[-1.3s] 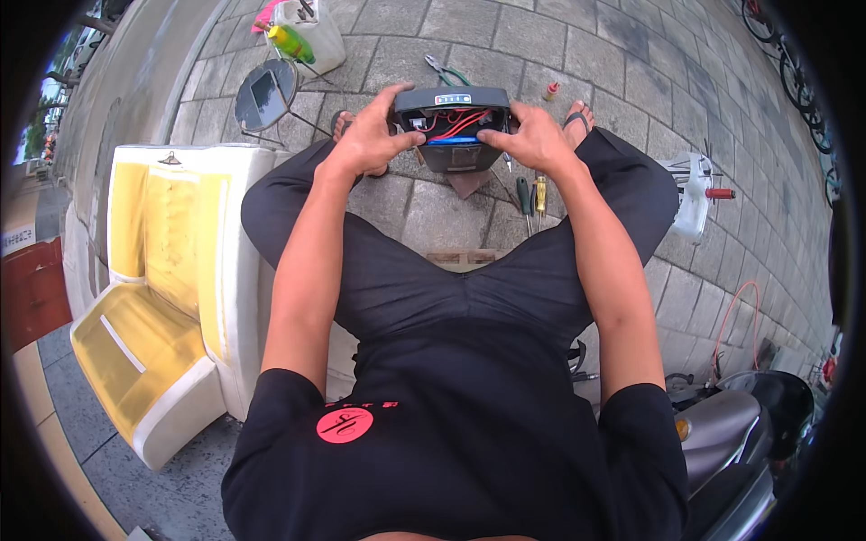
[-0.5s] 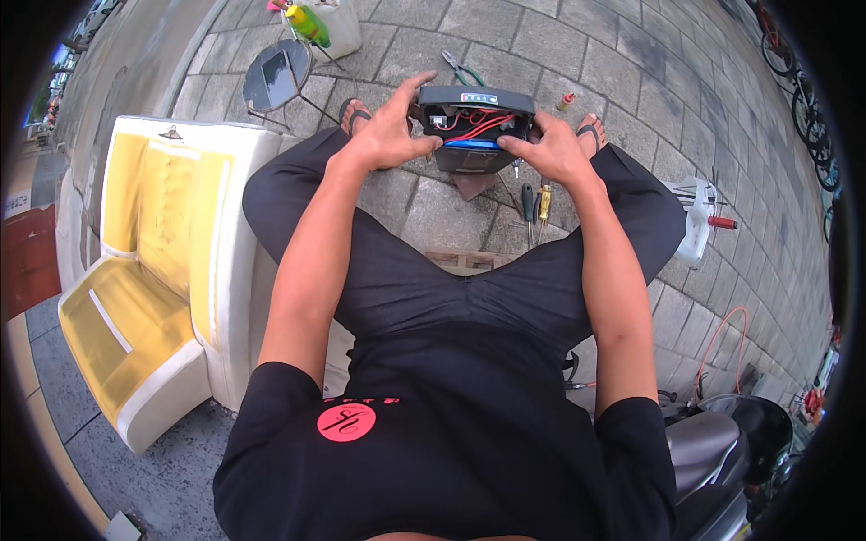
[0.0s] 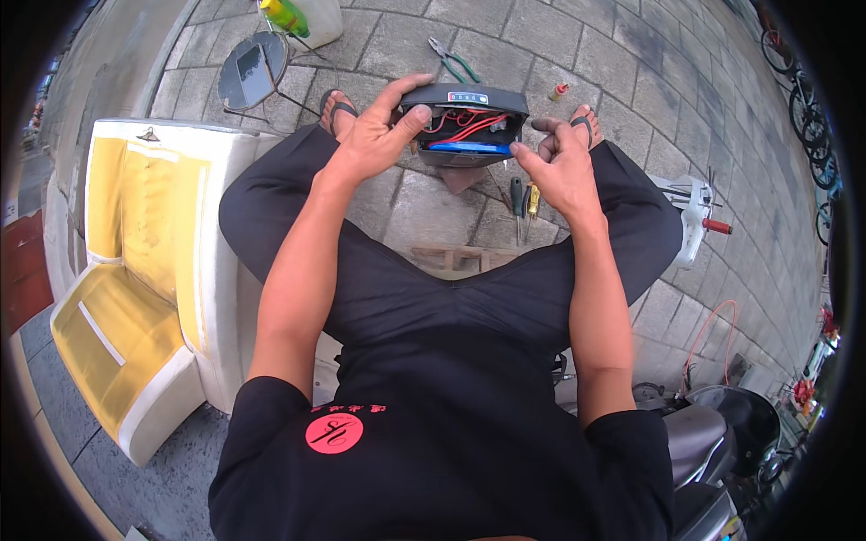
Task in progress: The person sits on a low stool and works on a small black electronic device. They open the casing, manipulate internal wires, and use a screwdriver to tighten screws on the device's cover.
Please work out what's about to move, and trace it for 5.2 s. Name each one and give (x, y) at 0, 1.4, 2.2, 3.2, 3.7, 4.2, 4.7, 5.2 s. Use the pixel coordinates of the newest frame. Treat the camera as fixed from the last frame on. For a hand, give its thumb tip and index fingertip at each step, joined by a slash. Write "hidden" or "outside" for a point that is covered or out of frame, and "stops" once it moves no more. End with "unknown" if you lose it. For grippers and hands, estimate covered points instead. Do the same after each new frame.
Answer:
left hand: (429, 113)/(428, 79) (430, 148)/(425, 78) (433, 140)/(418, 77) (431, 142)/(418, 78) (429, 141)/(417, 78) (425, 141)/(419, 76) (431, 124)/(421, 77) (421, 109)/(424, 82)
right hand: (516, 149)/(531, 133) (520, 155)/(528, 147) (487, 147)/(513, 118) (502, 133)/(506, 117) (500, 130)/(502, 114) (508, 117)/(511, 99) (510, 114)/(510, 95) (499, 123)/(506, 91)

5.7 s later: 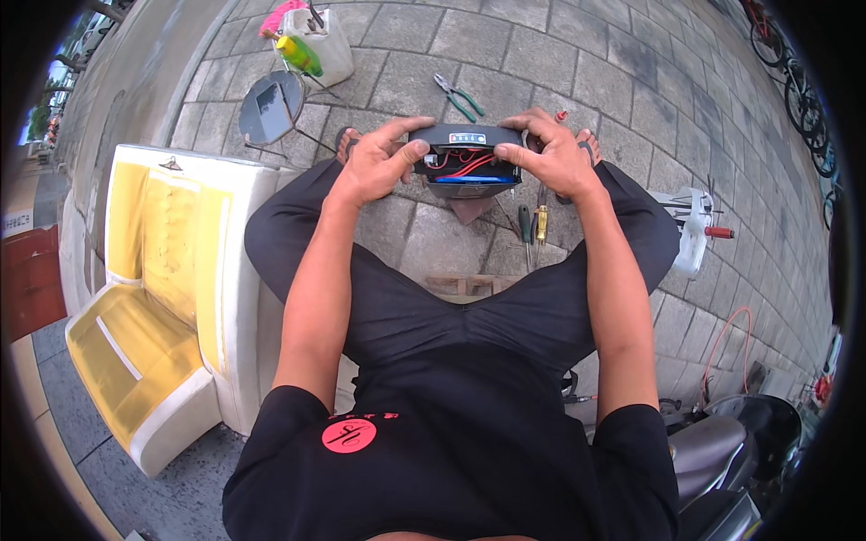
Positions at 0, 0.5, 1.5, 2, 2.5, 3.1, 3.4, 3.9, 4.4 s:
black battery case with lid: (467, 146) (465, 149) (487, 153) (488, 149) (483, 148) (481, 146) (488, 149) (490, 153) (493, 157)
left hand: (427, 145)/(430, 124) (434, 155)/(428, 120) (496, 168)/(488, 121) (496, 155)/(498, 127) (494, 152)/(497, 126) (490, 148)/(491, 122) (493, 154)/(499, 124) (482, 169)/(497, 129) (478, 177)/(497, 133)
right hand: (498, 153)/(503, 127) (492, 153)/(497, 128) (498, 168)/(500, 129) (496, 174)/(495, 139) (492, 170)/(492, 139) (490, 170)/(501, 149) (493, 170)/(501, 171) (495, 182)/(505, 181) (493, 187)/(508, 185)

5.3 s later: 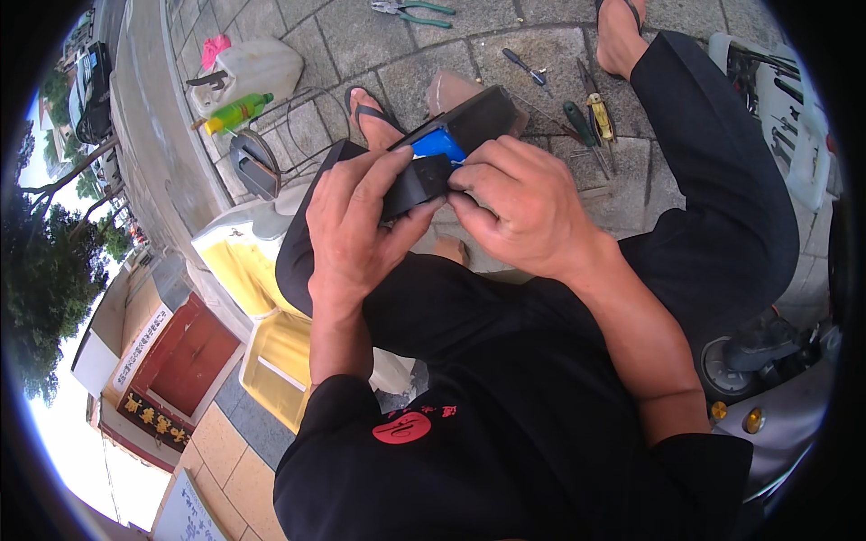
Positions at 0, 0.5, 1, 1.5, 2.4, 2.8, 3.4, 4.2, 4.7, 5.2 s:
black battery case with lid: (428, 173) (430, 173) (427, 173) (425, 173) (426, 170) (426, 172) (413, 166) (415, 159) (411, 160) (418, 157)
left hand: (427, 204)/(399, 149) (422, 203)/(400, 148) (431, 205)/(406, 147) (428, 204)/(403, 148) (423, 198)/(406, 147) (423, 195)/(407, 144) (419, 185)/(400, 142) (421, 176)/(403, 133) stops
right hand: (461, 200)/(464, 187) (459, 202)/(469, 190) (456, 201)/(467, 185) (460, 197)/(463, 185) (460, 197)/(463, 176) (460, 187)/(436, 143) (460, 175)/(428, 137) (452, 172)/(430, 124) (444, 180)/(428, 128) (453, 178)/(430, 124)

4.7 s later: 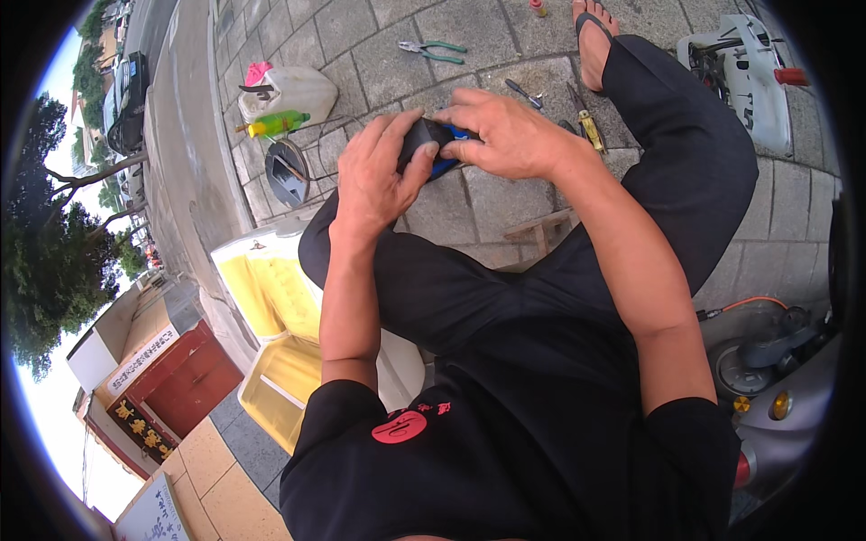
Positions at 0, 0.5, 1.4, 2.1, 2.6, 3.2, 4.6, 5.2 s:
black battery case with lid: (426, 138) (432, 137) (420, 136) (428, 136) (448, 131) (461, 128) (427, 135) (432, 141)
left hand: (431, 148)/(419, 112) (432, 144)/(419, 110) (369, 111)/(391, 88) (382, 112)/(404, 85) (381, 103)/(410, 76) (378, 97)/(419, 74) (441, 154)/(427, 103) (430, 166)/(413, 114)
right hand: (452, 155)/(441, 119) (460, 157)/(442, 118) (455, 135)/(444, 96) (460, 129)/(453, 92) (487, 116)/(479, 77) (505, 104)/(501, 68) (461, 144)/(456, 132) (460, 166)/(466, 153)

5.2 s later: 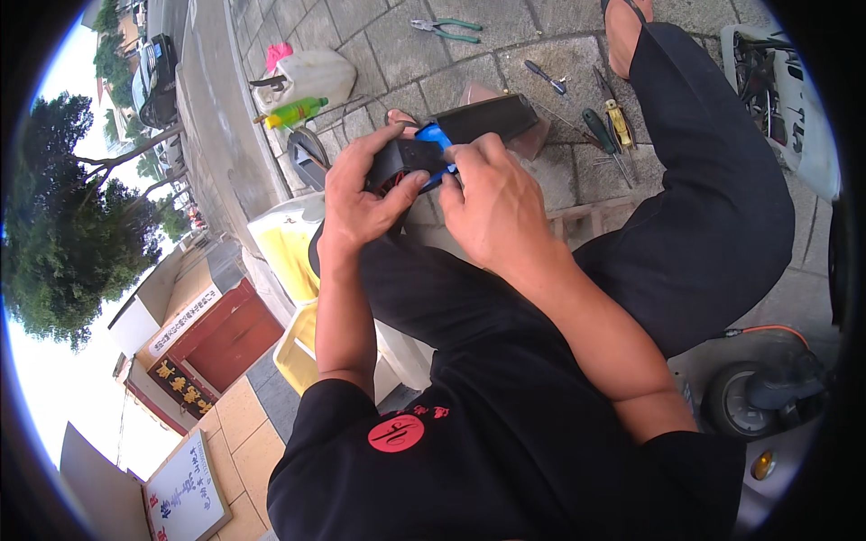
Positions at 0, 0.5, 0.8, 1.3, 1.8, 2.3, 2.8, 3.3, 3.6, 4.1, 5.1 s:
left hand: (421, 178)/(399, 127) (417, 180)/(401, 136) (418, 182)/(402, 138) (419, 190)/(405, 144) (421, 191)/(406, 149) (423, 192)/(408, 148) (427, 172)/(407, 133) (404, 141)/(387, 89) (342, 126)/(352, 82) (364, 186)/(362, 147) (389, 174)/(365, 141)
right hand: (450, 181)/(457, 165) (461, 201)/(476, 194) (453, 187)/(469, 177) (448, 185)/(451, 164) (449, 184)/(449, 163) (448, 186)/(451, 166) (452, 167)/(460, 143) (471, 142)/(464, 92) (454, 135)/(428, 84) (462, 126)/(436, 81) (460, 125)/(433, 82)

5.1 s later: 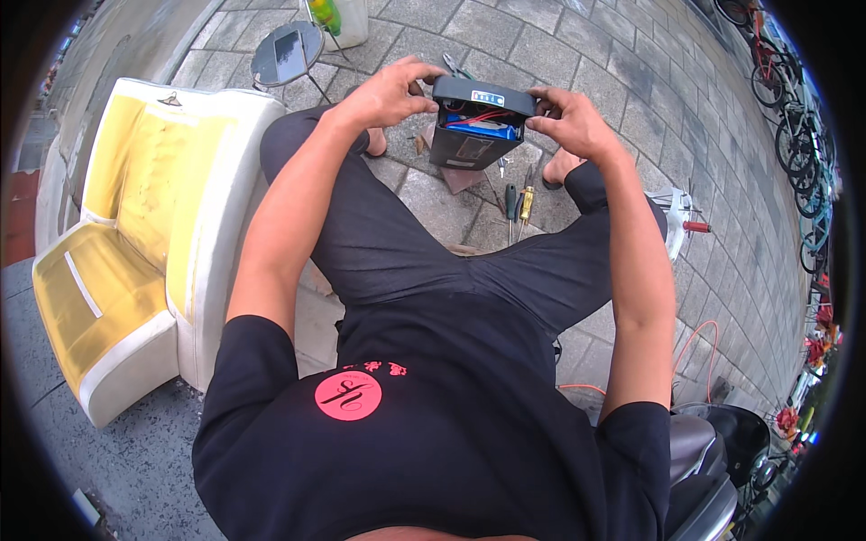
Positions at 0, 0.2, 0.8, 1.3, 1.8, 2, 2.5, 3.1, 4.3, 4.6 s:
left hand: (432, 108)/(447, 75) (432, 107)/(447, 74) (428, 103)/(445, 79) (424, 100)/(441, 81) (427, 104)/(444, 89) (427, 107)/(445, 92) stops
right hand: (532, 123)/(529, 95) (533, 122)/(530, 94) (530, 123)/(529, 94) (527, 127)/(527, 96) (526, 132)/(527, 107) (526, 133)/(526, 109) (525, 133)/(526, 109) (523, 134)/(526, 110) (527, 119)/(513, 135) (523, 114)/(511, 131)

